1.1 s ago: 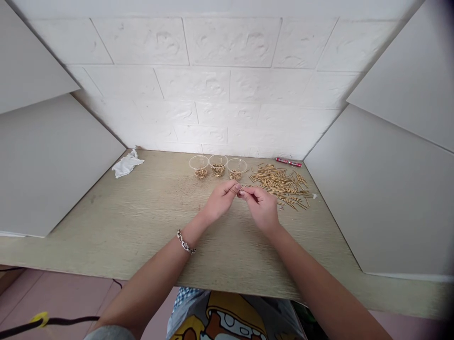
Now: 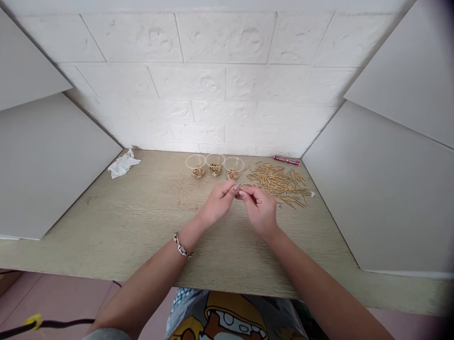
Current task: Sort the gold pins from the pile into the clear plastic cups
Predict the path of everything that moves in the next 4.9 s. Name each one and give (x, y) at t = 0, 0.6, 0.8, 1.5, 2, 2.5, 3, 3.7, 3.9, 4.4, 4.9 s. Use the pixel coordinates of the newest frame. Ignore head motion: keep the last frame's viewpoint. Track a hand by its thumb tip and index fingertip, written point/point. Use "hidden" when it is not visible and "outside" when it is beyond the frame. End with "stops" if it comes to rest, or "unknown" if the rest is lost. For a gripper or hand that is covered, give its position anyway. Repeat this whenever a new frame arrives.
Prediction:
left hand: (240, 185)/(237, 198) (240, 185)/(239, 199) (239, 183)/(243, 190) (242, 184)/(244, 194) (237, 184)/(233, 193) (240, 188)/(241, 193) (239, 189)/(238, 195) (237, 190)/(238, 195) stops

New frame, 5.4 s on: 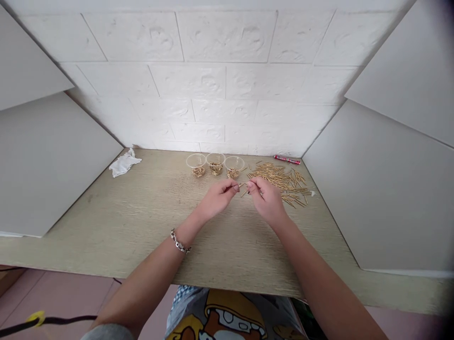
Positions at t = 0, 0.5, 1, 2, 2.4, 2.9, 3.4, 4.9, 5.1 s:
right hand: (249, 184)/(245, 188) (244, 188)/(241, 189) (244, 189)/(241, 191) (243, 191)/(239, 192) (243, 191)/(238, 192) (243, 190)/(238, 191) (243, 190)/(238, 190) (244, 183)/(245, 197) (244, 184)/(245, 198)

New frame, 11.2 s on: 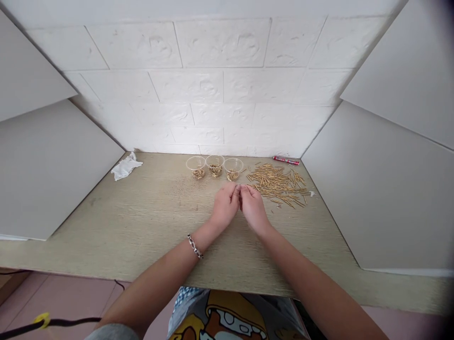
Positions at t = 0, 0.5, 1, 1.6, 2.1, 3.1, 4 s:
right hand: (242, 185)/(241, 197) (243, 183)/(245, 198) (242, 185)/(243, 198) (242, 185)/(244, 199) (242, 186)/(241, 197) (244, 184)/(245, 198) (244, 185)/(250, 199)

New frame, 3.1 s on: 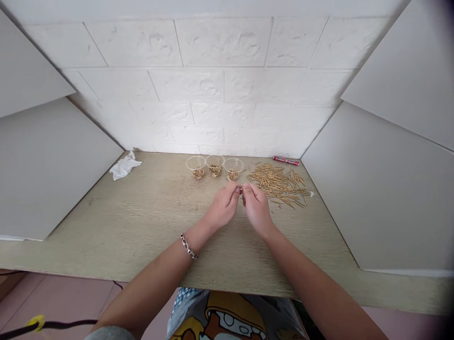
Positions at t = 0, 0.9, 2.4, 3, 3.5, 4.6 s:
right hand: (245, 184)/(245, 199) (245, 185)/(250, 200) (244, 184)/(249, 197) (242, 186)/(247, 198) (242, 188)/(239, 188) (241, 190)/(238, 188)

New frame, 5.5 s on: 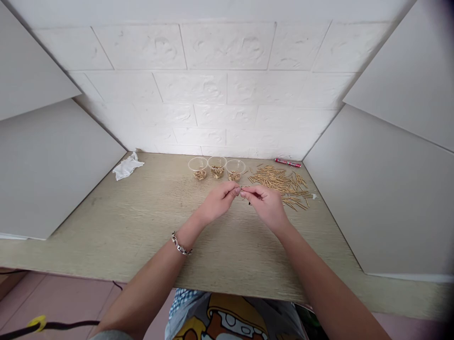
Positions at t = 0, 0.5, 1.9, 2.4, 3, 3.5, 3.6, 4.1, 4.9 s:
right hand: (242, 193)/(239, 192) (248, 188)/(244, 194) (250, 183)/(247, 196) (249, 183)/(245, 195) (247, 184)/(247, 198) stops

